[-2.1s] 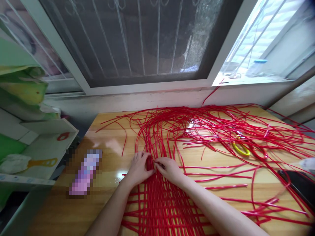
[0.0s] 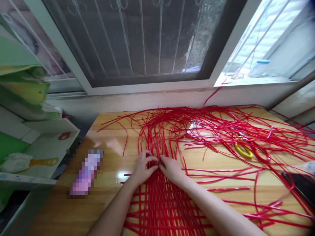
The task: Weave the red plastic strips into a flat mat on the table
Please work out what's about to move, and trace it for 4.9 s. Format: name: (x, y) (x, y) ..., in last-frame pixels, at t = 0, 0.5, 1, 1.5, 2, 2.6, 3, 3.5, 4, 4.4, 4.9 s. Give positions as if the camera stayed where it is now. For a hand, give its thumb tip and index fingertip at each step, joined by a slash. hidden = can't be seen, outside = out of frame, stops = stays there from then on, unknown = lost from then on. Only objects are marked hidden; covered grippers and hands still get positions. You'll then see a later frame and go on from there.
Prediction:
left hand: (157, 166)/(158, 162) (154, 160)/(154, 152) (149, 159)/(147, 156) (155, 168)/(152, 165) (155, 165)/(153, 163) (154, 163)/(153, 161) (155, 164)/(154, 162) (155, 169)/(153, 166) (151, 161)/(153, 158) (149, 160)/(148, 157) (151, 158)/(150, 153)
right hand: (161, 164)/(159, 163) (160, 164)/(159, 165) (155, 165)/(153, 166) (157, 161)/(155, 164) (156, 161)/(154, 163) (157, 162)/(154, 163) (157, 161)/(154, 161) (157, 161)/(157, 164) (160, 167)/(158, 166) (153, 166)/(152, 166) (155, 163)/(154, 165)

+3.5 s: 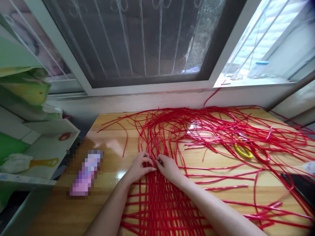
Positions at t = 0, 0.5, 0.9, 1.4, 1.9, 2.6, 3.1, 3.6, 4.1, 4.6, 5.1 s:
red plastic strip: (198, 168) (199, 169) (197, 166) (197, 166) (197, 167) (198, 167) (197, 168) (187, 163) stops
left hand: (155, 169)/(153, 167) (151, 162)/(153, 159) (149, 161)/(148, 158) (151, 159)/(150, 153) (151, 158)/(149, 153) (149, 159)/(150, 157) (153, 161)/(154, 151) (146, 165)/(146, 160) (146, 156)/(146, 156) (145, 159)/(146, 158) (146, 159)/(146, 156)
right hand: (157, 161)/(157, 165) (160, 167)/(158, 166) (153, 167)/(152, 167) (155, 163)/(154, 166) (156, 162)/(156, 166) (156, 161)/(155, 164) (156, 166)/(155, 167) (150, 172)/(149, 169) (153, 167)/(152, 168) stops

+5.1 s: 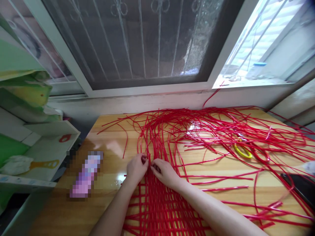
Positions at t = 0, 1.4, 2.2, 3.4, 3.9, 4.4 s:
red plastic strip: (187, 164) (186, 166) (187, 166) (187, 165) (185, 166) (174, 166)
left hand: (146, 160)/(146, 157) (141, 165)/(141, 159) (142, 159)/(140, 158) (141, 162)/(140, 165) (144, 167)/(141, 167) (128, 169)/(127, 170)
right hand: (153, 168)/(152, 169) (149, 173)/(146, 170) (148, 166)/(147, 168) (148, 165)/(148, 167) (153, 166)/(149, 158) (186, 164)/(184, 166)

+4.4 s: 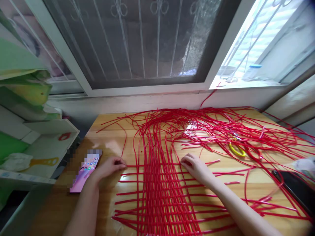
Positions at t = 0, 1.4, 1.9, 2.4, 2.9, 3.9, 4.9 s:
red plastic strip: (171, 164) (169, 165) (168, 165) (166, 167) (166, 166) (166, 168) (169, 174)
left hand: (126, 167)/(126, 168) (150, 170)/(150, 167) (131, 158)/(131, 154) (158, 181)/(158, 173) (158, 183)/(153, 172) (161, 178)/(155, 167) (161, 180)/(157, 172)
right hand: (183, 162)/(181, 164) (191, 166)/(185, 167) (180, 168)/(174, 164) (176, 175)/(170, 171) (174, 179)/(168, 173) (170, 175)/(165, 167) (171, 175)/(167, 171)

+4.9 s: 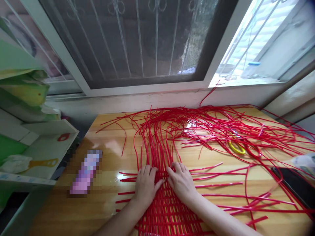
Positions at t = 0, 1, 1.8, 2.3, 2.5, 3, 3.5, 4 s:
woven red strip mat: (163, 201) (164, 194) (164, 195) stops
left hand: (162, 179)/(158, 171) (176, 178)/(178, 161) (175, 178)/(177, 162) (175, 177)/(174, 157) (174, 177)/(173, 155) (175, 178)/(171, 155) (181, 189)/(181, 171) (184, 194)/(186, 186)
right hand: (172, 174)/(167, 170) (191, 156)/(186, 149) (186, 150)/(184, 148) (176, 157)/(174, 152) (173, 158)/(175, 154) (171, 158)/(172, 156) (173, 157)/(171, 154) (173, 155)/(171, 155)

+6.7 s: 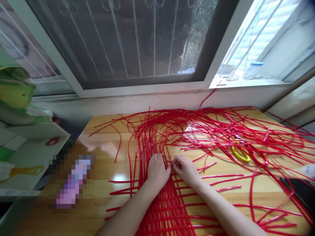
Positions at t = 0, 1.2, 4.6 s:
red plastic strip: (204, 155) (203, 156) (192, 155)
left hand: (168, 165)/(163, 156) (168, 171)/(167, 166) (163, 167)/(161, 168)
right hand: (176, 164)/(175, 167) (172, 163)/(171, 167) (181, 162)/(176, 158)

